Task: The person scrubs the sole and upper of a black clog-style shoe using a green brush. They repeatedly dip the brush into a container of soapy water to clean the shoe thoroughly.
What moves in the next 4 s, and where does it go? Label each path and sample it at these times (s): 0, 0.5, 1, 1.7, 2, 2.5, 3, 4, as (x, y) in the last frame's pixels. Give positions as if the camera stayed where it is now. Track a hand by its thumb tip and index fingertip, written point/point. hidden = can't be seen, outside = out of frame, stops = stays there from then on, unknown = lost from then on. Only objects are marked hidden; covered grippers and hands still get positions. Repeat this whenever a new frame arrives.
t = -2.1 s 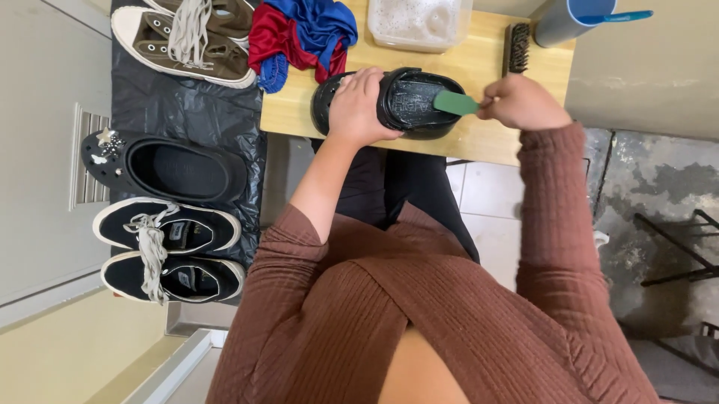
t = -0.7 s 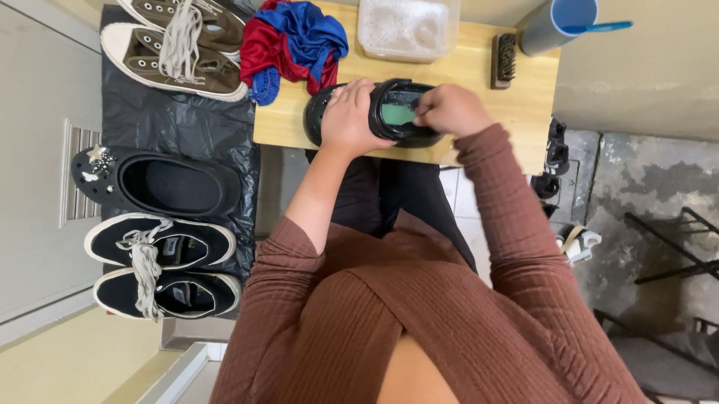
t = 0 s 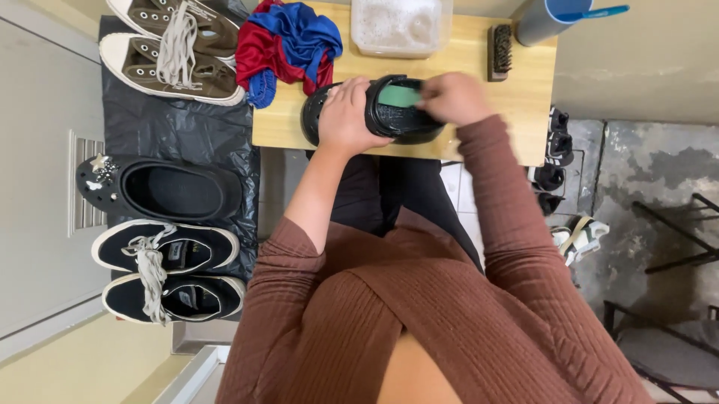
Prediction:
green scrub brush: (406, 98) (399, 112) (446, 103) (458, 122) (460, 101) (451, 125) (441, 115) (435, 28)
right hand: (415, 102)/(418, 100) (409, 122)/(413, 119) (464, 105)/(469, 111) (458, 142)/(465, 155) (459, 121)/(463, 134) (456, 151)/(463, 157) (454, 125)/(458, 126) (443, 46)/(450, 42)

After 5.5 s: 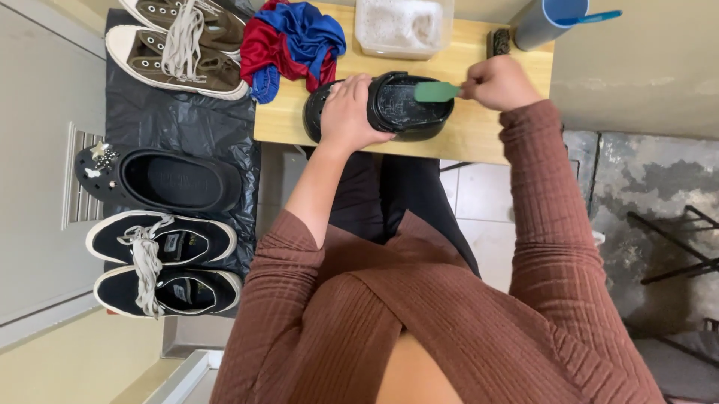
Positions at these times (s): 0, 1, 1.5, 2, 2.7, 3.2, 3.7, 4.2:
green scrub brush: (443, 92) (424, 108) (393, 115) (398, 107) (409, 96) (396, 91) (411, 93) (422, 112)
right hand: (458, 91)/(474, 101) (444, 91)/(455, 100) (404, 117)/(408, 119) (407, 106)/(419, 115) (420, 96)/(429, 97) (413, 92)/(417, 91) (428, 102)/(436, 103) (439, 115)/(443, 116)

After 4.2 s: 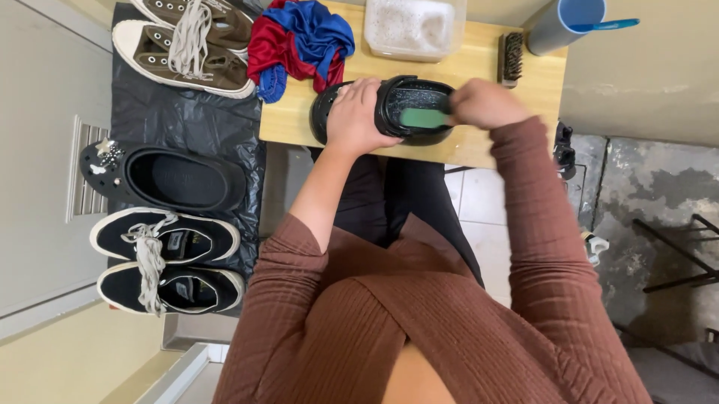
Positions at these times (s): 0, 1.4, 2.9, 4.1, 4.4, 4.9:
green scrub brush: (430, 118) hidden (403, 122) (430, 99) (457, 109) (443, 93)
right hand: (447, 121)/(451, 122) (388, 117)/(390, 117) (411, 125)/(420, 121) (442, 108)/(453, 107) (480, 113)/(492, 112) (463, 96)/(484, 96)

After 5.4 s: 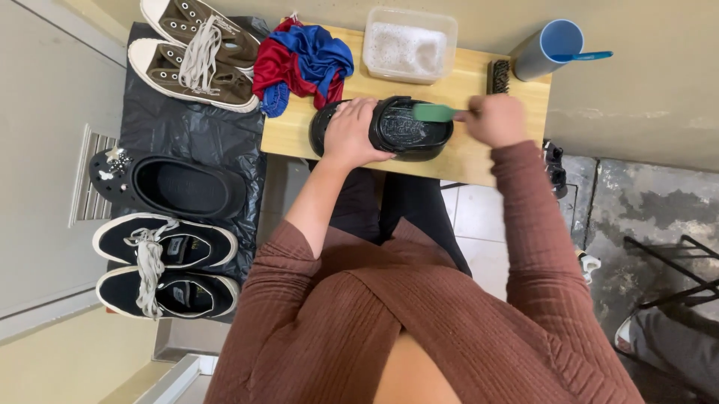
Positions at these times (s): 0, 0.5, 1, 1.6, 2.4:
green scrub brush: (439, 113) (451, 137) (407, 140) (416, 136) (400, 131)
left hand: (392, 158)/(376, 104) (394, 159)/(376, 104) (395, 152)/(378, 102) (397, 153)/(377, 101) (387, 156)/(360, 97)
right hand: (458, 116)/(473, 116) (473, 134)/(481, 142) (408, 133)/(426, 141) (427, 129)/(446, 135) (406, 126)/(416, 132)

